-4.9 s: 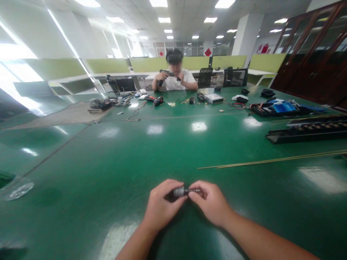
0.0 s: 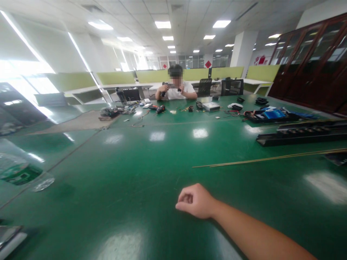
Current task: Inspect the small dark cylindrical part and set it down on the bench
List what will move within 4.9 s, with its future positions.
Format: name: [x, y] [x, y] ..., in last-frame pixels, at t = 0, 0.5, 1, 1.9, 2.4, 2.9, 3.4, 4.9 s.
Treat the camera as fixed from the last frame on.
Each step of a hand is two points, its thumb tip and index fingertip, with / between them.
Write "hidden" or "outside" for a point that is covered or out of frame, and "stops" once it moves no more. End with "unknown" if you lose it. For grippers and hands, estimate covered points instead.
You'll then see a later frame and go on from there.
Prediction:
small dark cylindrical part with metal shaft: hidden hidden [116, 207] [180, 188] [180, 185] [179, 185] stops
right hand: [176, 208]/[179, 206] [176, 209]/[179, 206] [176, 209]/[180, 206] [179, 199]/[187, 195] [179, 198]/[184, 195] [179, 196]/[183, 191] [181, 196]/[185, 191] [183, 187]/[183, 188]

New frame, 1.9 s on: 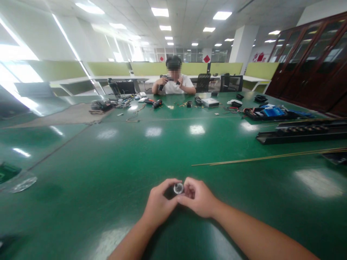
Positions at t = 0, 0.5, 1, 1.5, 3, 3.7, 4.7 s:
small dark cylindrical part with metal shaft: [178, 188] [178, 185] [177, 185] [175, 187] [174, 184] [171, 182] [169, 182]
left hand: [181, 194]/[180, 184] [180, 191]/[182, 179] [179, 188]/[179, 180] [176, 188]/[178, 182] [177, 184]/[177, 180] [173, 181]/[173, 178] [171, 181]/[171, 178]
right hand: [177, 200]/[186, 196] [178, 200]/[183, 196] [178, 197]/[182, 192] [180, 197]/[184, 192] [182, 187]/[182, 188] [182, 185]/[182, 186] [183, 184]/[184, 187]

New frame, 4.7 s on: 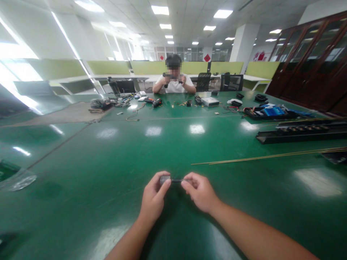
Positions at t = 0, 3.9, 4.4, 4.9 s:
right hand: [182, 183]/[183, 186] [173, 206]/[175, 209] [172, 208]/[175, 209] [172, 209]/[175, 208]

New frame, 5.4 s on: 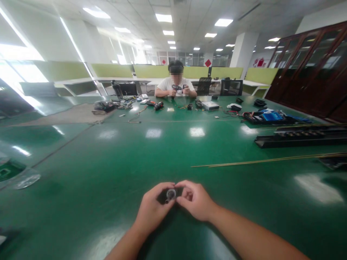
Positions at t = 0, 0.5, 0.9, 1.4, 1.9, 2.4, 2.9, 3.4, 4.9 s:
small dark cylindrical part with metal shaft: [171, 195] [170, 193] [171, 194] [170, 196] [169, 196] [172, 193] [173, 193] [171, 191] [159, 183]
left hand: [174, 197]/[175, 189] [174, 196]/[171, 193] [175, 198]/[171, 194] [174, 197]/[173, 194] [174, 198]/[175, 191] [174, 196]/[172, 188] [176, 196]/[173, 190] [173, 194]/[172, 186] [164, 184]/[160, 178]
right hand: [178, 200]/[175, 189] [175, 203]/[172, 192] [174, 207]/[172, 193] [175, 208]/[174, 196] [178, 200]/[178, 197] [178, 195]/[179, 196] [178, 197]/[177, 196] [178, 194]/[179, 195] [180, 192]/[180, 192]

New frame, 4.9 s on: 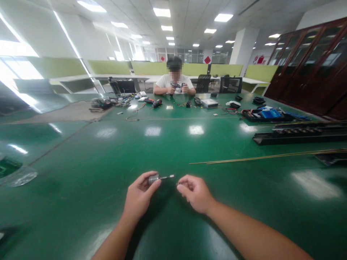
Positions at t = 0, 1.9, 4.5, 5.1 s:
small dark cylindrical part with metal shaft: [156, 179] hidden [98, 203] [173, 187]
left hand: [161, 180]/[157, 174] [149, 208]/[153, 195] [117, 200]/[112, 193] [172, 192]/[177, 184]
right hand: [177, 188]/[177, 188] [173, 193]/[174, 198] [171, 203]/[172, 201] [174, 197]/[173, 182]

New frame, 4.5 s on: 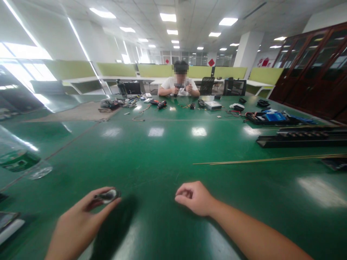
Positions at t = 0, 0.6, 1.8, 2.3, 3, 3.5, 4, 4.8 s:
small dark cylindrical part with metal shaft: [109, 196] [178, 185] [176, 181] [176, 183] [176, 182] [177, 182] [175, 181] [175, 180]
left hand: [126, 194]/[121, 187] [177, 190]/[181, 182] [179, 186]/[177, 177] [179, 187]/[178, 180] [178, 185]/[177, 176] [178, 185]/[177, 177] [177, 183]/[176, 175] [177, 182]/[175, 174]
right hand: [176, 200]/[176, 198] [179, 194]/[178, 180] [178, 196]/[178, 180] [180, 192]/[180, 178] [182, 186]/[181, 184] stops

